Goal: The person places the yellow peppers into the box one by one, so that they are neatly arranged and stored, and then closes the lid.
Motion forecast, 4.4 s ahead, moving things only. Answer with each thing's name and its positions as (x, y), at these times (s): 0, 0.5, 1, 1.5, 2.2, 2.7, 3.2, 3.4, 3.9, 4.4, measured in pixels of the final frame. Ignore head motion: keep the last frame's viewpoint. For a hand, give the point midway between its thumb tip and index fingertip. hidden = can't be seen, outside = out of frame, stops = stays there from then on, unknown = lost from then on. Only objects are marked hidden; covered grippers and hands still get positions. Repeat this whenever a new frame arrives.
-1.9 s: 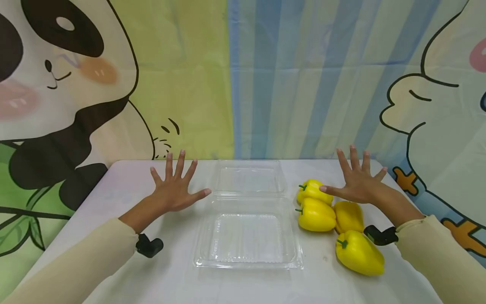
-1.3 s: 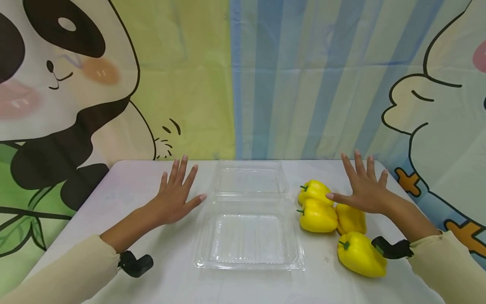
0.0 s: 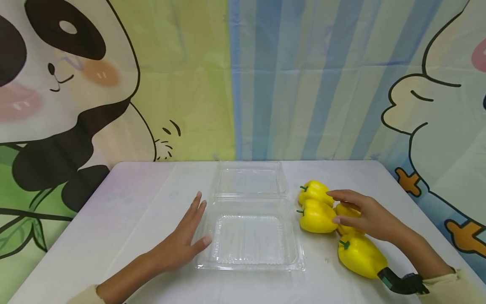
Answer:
yellow bell pepper: (318, 217) (318, 217) (317, 216) (316, 217) (314, 213) (319, 207) (316, 204) (311, 203) (299, 203) (285, 207)
left hand: (205, 220) (211, 237) (213, 243) (215, 241) stops
right hand: (330, 208) (321, 215) (319, 216) (315, 216) (317, 213) (324, 206) (321, 204) (316, 203) (305, 204) (290, 208)

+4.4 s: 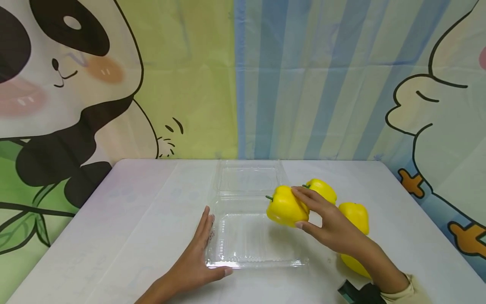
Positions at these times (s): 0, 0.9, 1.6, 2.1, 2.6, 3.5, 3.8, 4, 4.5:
yellow bell pepper: (288, 207) (255, 230) (241, 240) (234, 242) stops
right hand: (293, 208) (258, 230) (242, 239) (235, 241) (236, 241) (234, 244) (235, 244) (238, 241) (250, 238)

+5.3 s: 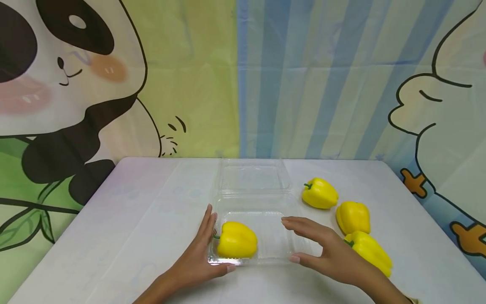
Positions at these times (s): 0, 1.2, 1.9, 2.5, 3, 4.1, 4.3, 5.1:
yellow bell pepper: (369, 252) (369, 252) (369, 252) (369, 252) (368, 254) (359, 250) (355, 248) (331, 235)
right hand: (286, 241) (353, 235) (377, 243) (369, 254) (367, 255) (361, 251) (356, 250) (335, 239)

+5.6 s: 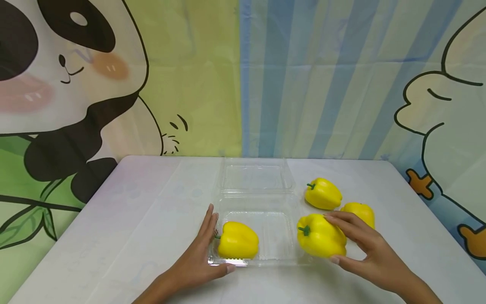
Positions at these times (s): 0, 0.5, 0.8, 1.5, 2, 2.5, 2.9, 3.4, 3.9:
yellow bell pepper: (321, 236) (314, 236) (308, 236) (292, 237) (286, 240) (285, 242) stops
right hand: (326, 238) (319, 237) (312, 236) (296, 237) (286, 240) (284, 243) (283, 244) stops

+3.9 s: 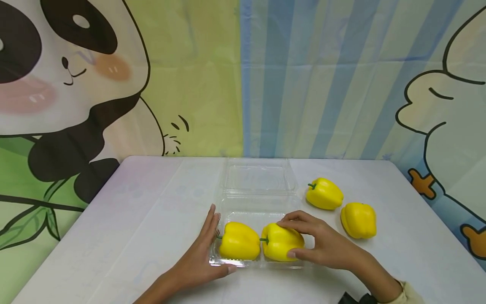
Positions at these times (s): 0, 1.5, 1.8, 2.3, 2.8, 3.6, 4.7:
right hand: (281, 241) (279, 237) (279, 243) (279, 238) (295, 219) (316, 194) (315, 194)

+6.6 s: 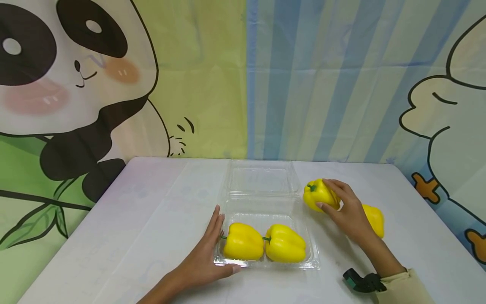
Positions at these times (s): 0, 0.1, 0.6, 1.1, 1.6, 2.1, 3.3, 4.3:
yellow bell pepper: (321, 196) (321, 195) (318, 192) (306, 193) (294, 195) (283, 199) (253, 208) (250, 208)
right hand: (320, 193) (320, 193) (318, 190) (311, 189) (298, 192) (285, 196) (250, 204) (247, 204)

